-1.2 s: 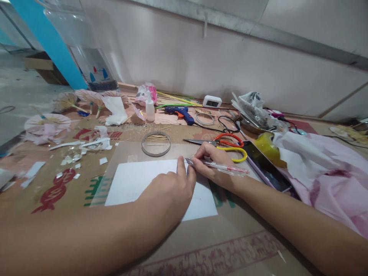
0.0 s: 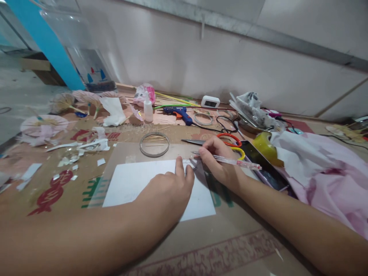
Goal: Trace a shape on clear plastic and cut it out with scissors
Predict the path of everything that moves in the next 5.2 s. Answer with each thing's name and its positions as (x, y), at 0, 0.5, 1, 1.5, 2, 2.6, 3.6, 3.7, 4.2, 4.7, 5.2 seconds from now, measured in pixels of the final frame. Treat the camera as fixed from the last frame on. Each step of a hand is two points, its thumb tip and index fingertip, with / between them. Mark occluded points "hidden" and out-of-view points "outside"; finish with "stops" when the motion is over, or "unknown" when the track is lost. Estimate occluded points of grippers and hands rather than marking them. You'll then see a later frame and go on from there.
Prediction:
clear pen with pink markings: (228, 160) (225, 161) (223, 160) (222, 160) (220, 161) (221, 160) (221, 159) (222, 157) (221, 158) (228, 155) (224, 155)
left hand: (175, 185)/(188, 168) (174, 186)/(189, 168) (176, 187)/(188, 168) (176, 187)/(189, 168) (177, 187)/(188, 169) (176, 187)/(188, 168) (174, 175)/(182, 167) (173, 167)/(177, 167) (174, 157)/(175, 159) (146, 129)/(149, 131) (148, 141)/(148, 144)
right hand: (199, 149)/(203, 154) (198, 151)/(204, 158) (198, 152)/(204, 159) (197, 152)/(203, 159) (196, 152)/(202, 159) (196, 152)/(203, 158) (197, 152)/(204, 158) (197, 151)/(204, 158) (196, 151)/(201, 157) (204, 142)/(206, 150) (201, 145)/(202, 152)

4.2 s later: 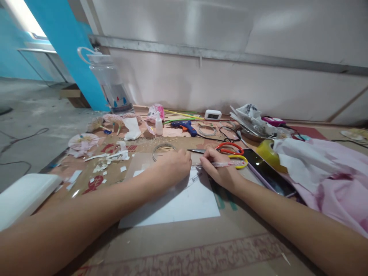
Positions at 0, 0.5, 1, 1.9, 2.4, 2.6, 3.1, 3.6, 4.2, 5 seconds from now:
clear pen with pink markings: (221, 164) (227, 161) (225, 161) (223, 164) (218, 171) (218, 172) (214, 170) (220, 172) (219, 175) (216, 178)
left hand: (181, 164)/(182, 166) (158, 142)/(160, 143) (159, 151)/(159, 154) (173, 152)/(172, 153) (185, 164)/(184, 164) (186, 164)/(185, 166) (182, 188)/(191, 176) (185, 192)/(194, 177) stops
right hand: (200, 159)/(204, 164) (206, 151)/(208, 158) (203, 154)/(205, 159) (202, 154)/(200, 156) (196, 163)/(194, 165) (195, 163)/(195, 166) (197, 161)/(196, 162) (198, 158)/(195, 159) (197, 162)/(194, 164) (196, 165)/(192, 166)

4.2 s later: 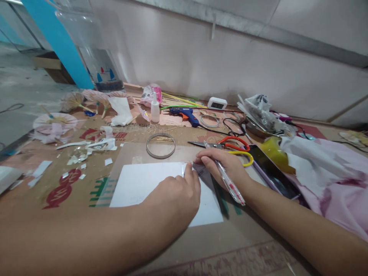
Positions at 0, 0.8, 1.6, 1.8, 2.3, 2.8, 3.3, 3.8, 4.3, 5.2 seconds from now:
clear pen with pink markings: (226, 176) (223, 179) (222, 170) (211, 176) (208, 169) (209, 163) (209, 163) (229, 171) (226, 182) (220, 181)
thin wooden stick: hidden hidden (192, 161) (189, 159) (195, 156) (197, 154) (199, 162) (198, 161) (195, 163) hidden
left hand: (184, 192)/(196, 173) (184, 190)/(196, 171) (182, 190)/(194, 173) (184, 190)/(195, 172) (185, 190)/(194, 174) (183, 190)/(193, 173) (183, 189)/(194, 172) (183, 191)/(194, 174) (184, 191)/(195, 173) (188, 183)/(193, 170)
right hand: (200, 159)/(196, 160) (199, 161)/(194, 162) (204, 158)/(202, 157) (200, 166)/(196, 164) (208, 163)/(203, 162) (200, 157)/(202, 158) (201, 157)/(203, 159) (205, 150)/(207, 158) (200, 160)/(199, 165) (197, 163)/(194, 165)

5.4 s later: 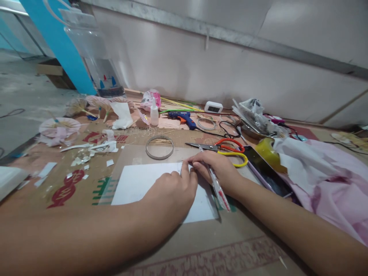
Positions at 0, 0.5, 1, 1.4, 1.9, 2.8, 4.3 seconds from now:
clear pen with pink markings: (214, 180) (215, 181) (213, 181) (212, 181) (213, 182) (213, 182) (235, 173)
right hand: (193, 164)/(189, 165) (192, 165)/(189, 166) (192, 167)/(189, 167) (193, 169)/(188, 168) (193, 169)/(189, 169) (192, 168)/(187, 168) (204, 154)/(193, 155)

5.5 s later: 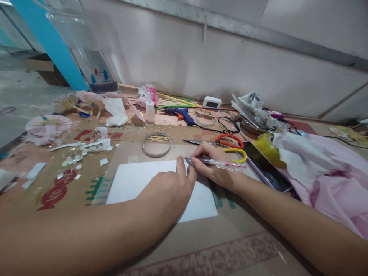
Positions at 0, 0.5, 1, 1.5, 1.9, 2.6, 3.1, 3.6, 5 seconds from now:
clear pen with pink markings: (216, 163) (216, 163) (216, 163) (214, 163) (229, 160) (224, 161) (223, 161) stops
left hand: (175, 185)/(190, 167) (175, 184)/(191, 166) (176, 183)/(190, 166) (176, 184)/(190, 165) (176, 185)/(189, 167) (178, 185)/(190, 168) (177, 185)/(190, 168) (178, 184)/(189, 168) (163, 139)/(159, 139)
right hand: (192, 160)/(196, 161) (191, 160)/(195, 161) (192, 160)/(195, 161) (191, 160)/(195, 161) (200, 152)/(203, 155) (200, 156)/(203, 160) (199, 156)/(202, 159) stops

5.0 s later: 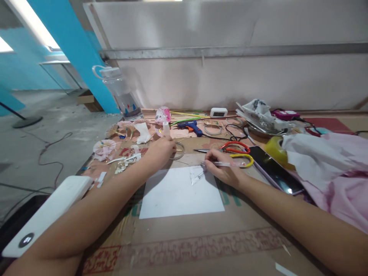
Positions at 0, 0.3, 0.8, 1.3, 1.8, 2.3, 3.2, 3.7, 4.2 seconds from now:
left hand: (177, 151)/(175, 151) (173, 154)/(170, 158) (170, 159)/(170, 159) (171, 155)/(169, 158) (169, 159)/(168, 162) (165, 158)/(167, 162) (168, 159)/(167, 162) (167, 157)/(167, 162) (168, 160)/(167, 162)

